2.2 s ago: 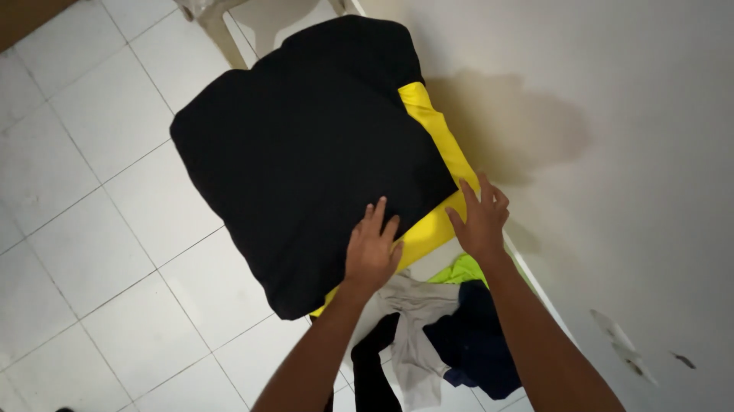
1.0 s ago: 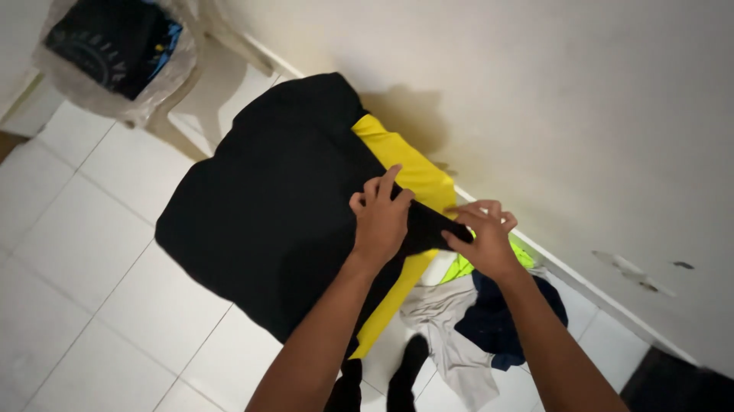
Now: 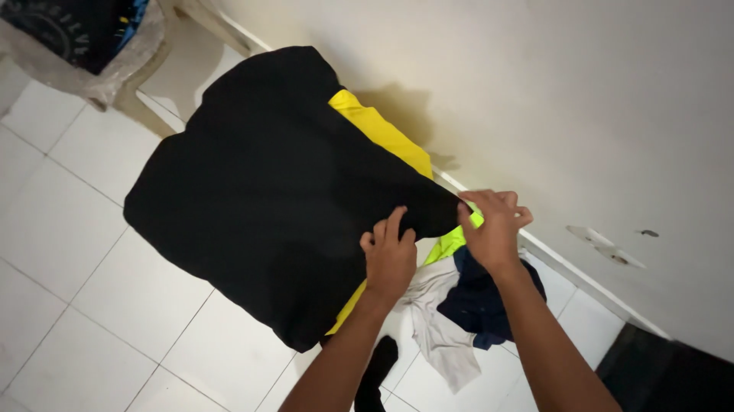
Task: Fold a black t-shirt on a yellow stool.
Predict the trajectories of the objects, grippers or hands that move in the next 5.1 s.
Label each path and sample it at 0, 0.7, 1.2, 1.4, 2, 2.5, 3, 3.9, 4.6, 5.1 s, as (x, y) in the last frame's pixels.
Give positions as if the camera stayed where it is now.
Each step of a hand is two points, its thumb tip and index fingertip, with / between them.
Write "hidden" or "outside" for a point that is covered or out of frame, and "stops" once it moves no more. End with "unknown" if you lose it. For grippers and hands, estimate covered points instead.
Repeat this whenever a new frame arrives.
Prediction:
black t-shirt: (275, 189) (274, 194) (266, 186) (265, 177) (265, 174) (278, 189) (288, 191) (284, 192) (288, 190) (291, 194)
left hand: (409, 247)/(410, 239) (362, 263)/(360, 246) (328, 232)/(325, 219) (322, 219)/(317, 205) (323, 205)/(321, 196) (347, 262)/(335, 235) (315, 310)/(311, 303) (335, 347)/(331, 336) (349, 333)/(341, 327) (337, 313)/(337, 314)
right hand: (460, 210)/(459, 200) (429, 230)/(415, 221) (392, 251)/(384, 225) (370, 263)/(368, 245) (368, 267)/(365, 262) (382, 313)/(375, 301) (336, 327)/(343, 308) (344, 346)/(338, 318) (380, 308)/(375, 295) (368, 295)/(360, 277)

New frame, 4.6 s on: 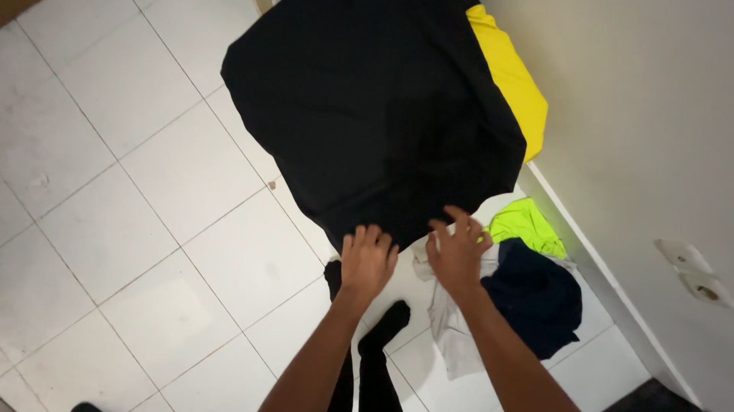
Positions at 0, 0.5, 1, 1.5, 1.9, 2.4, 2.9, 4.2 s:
black t-shirt: (369, 109) (371, 114) (380, 119) (368, 126) (375, 123) (362, 119) (371, 121) (371, 121)
left hand: (394, 250)/(388, 242) (387, 228)/(387, 228) (388, 271)/(387, 269) (430, 234)/(435, 198) (429, 250)/(439, 214) (444, 259)/(447, 229) (398, 236)/(397, 201) outside
right hand: (431, 239)/(432, 224) (427, 221)/(429, 198) (458, 224)/(442, 192) (457, 218)/(447, 191) (539, 196)/(535, 167) (530, 221)/(544, 192) (481, 228)/(503, 190) (369, 374)/(419, 340)

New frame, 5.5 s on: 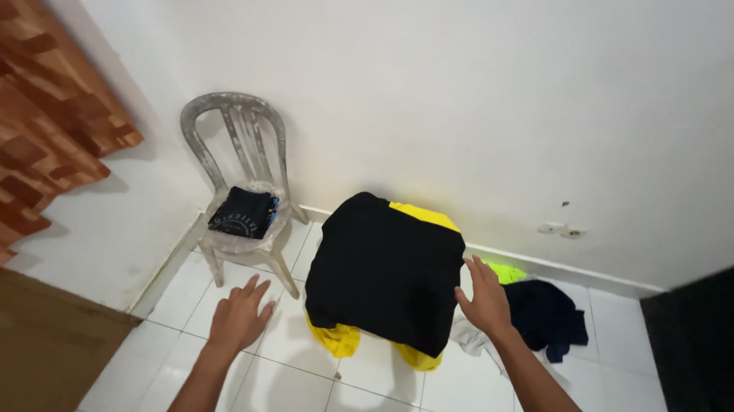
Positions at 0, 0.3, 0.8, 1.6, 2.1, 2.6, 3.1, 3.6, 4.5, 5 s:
left hand: (272, 305)/(267, 282) (279, 271)/(279, 249) (322, 202)/(323, 187) (336, 186)/(338, 178) (335, 207)/(339, 200) (364, 201)/(367, 196) (366, 204)/(382, 202) (373, 200)/(379, 198) (364, 219)/(367, 218) (354, 205)/(353, 199)
right hand: (458, 290)/(468, 258) (450, 287)/(462, 262) (448, 248)/(459, 229) (448, 222)/(459, 209) (428, 239)/(438, 229) (406, 240)/(415, 231) (393, 232)/(403, 224) (388, 242)/(399, 233) (371, 208)/(377, 208) (370, 211)/(371, 207)

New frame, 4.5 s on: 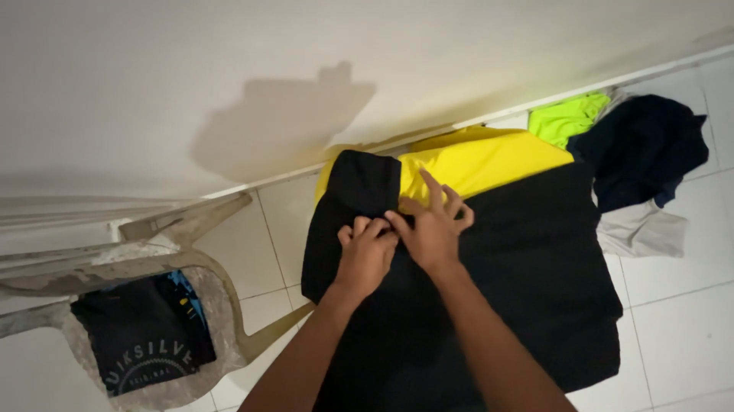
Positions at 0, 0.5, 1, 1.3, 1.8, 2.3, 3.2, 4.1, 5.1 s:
black t-shirt: (461, 292) (468, 288) (483, 302) (466, 302) (470, 298) (459, 298) (450, 281) (459, 281) (472, 301)
left hand: (390, 245)/(394, 240) (345, 206)/(333, 191) (358, 303)/(359, 296) (346, 268)/(340, 251) (333, 207)/(334, 207) (331, 207)/(322, 216) (307, 148)/(297, 134) (317, 234)/(313, 229) (349, 322)/(346, 314)
right hand: (391, 217)/(401, 205) (394, 227)/(391, 219) (436, 273)/(440, 265) (430, 249)/(441, 217) (386, 242)/(397, 211) (417, 234)/(437, 214) (402, 186)/(406, 163) (385, 244)/(392, 213) (398, 306)/(369, 276)

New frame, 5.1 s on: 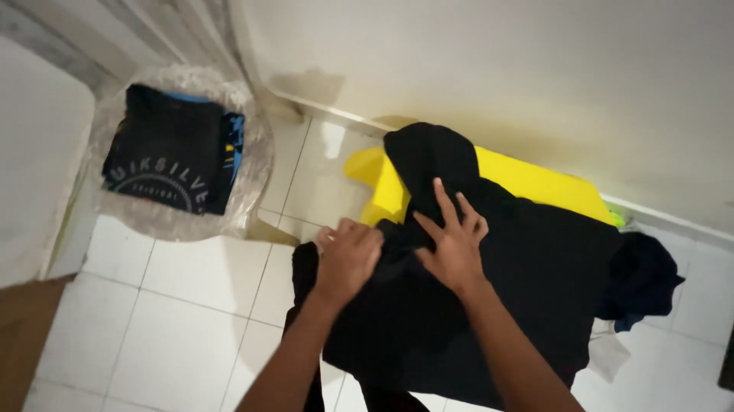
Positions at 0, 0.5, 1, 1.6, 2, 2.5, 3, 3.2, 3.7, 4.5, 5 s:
black t-shirt: (473, 286) (469, 301) (464, 312) (461, 298) (449, 294) (423, 300) (419, 299) (423, 294) (414, 297) (452, 269) (452, 269)
left hand: (377, 249)/(380, 240) (370, 287)/(366, 278) (357, 267)/(361, 264) (325, 275)/(320, 270) (276, 237)/(274, 238) (276, 275)/(271, 259) (286, 318)/(281, 282) (285, 301)/(283, 279) (248, 273)/(252, 271) (316, 351)/(318, 330) (422, 380)/(452, 364)
right hand: (423, 256)/(415, 219) (433, 305)/(406, 286) (415, 295)/(409, 267) (394, 283)/(402, 244) (373, 299)/(382, 261) (347, 307)/(358, 270) (274, 354)/(298, 319) (296, 344)/(302, 320) (300, 348)/(316, 319) (325, 364)/(335, 326) (465, 389)/(487, 356)

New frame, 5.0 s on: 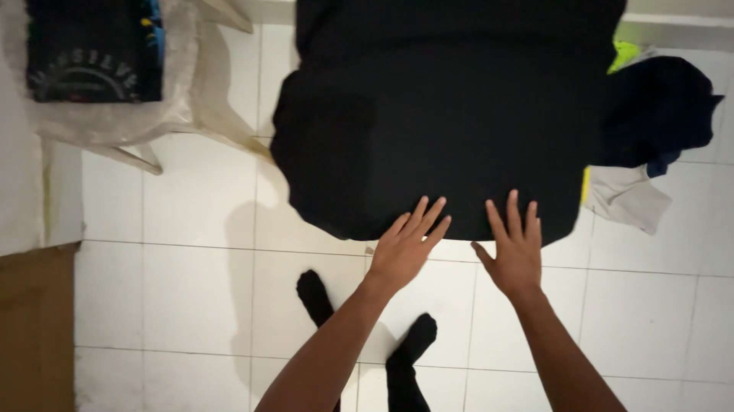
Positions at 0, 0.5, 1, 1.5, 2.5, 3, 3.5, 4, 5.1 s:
black t-shirt: (442, 109) (435, 116) (447, 123) (442, 127) (443, 115) (443, 115) (443, 115) (462, 89) (457, 31)
left hand: (416, 240)/(445, 215) (437, 226)/(467, 208) (460, 275)/(477, 253) (480, 285)/(477, 257) (459, 173)/(449, 138) (428, 32)/outside outside outside outside
right hand: (473, 246)/(489, 202) (491, 249)/(521, 195) (497, 250)/(517, 206) (585, 280)/(574, 243) (600, 197)/(628, 152) (605, 90)/(636, 41) outside outside outside

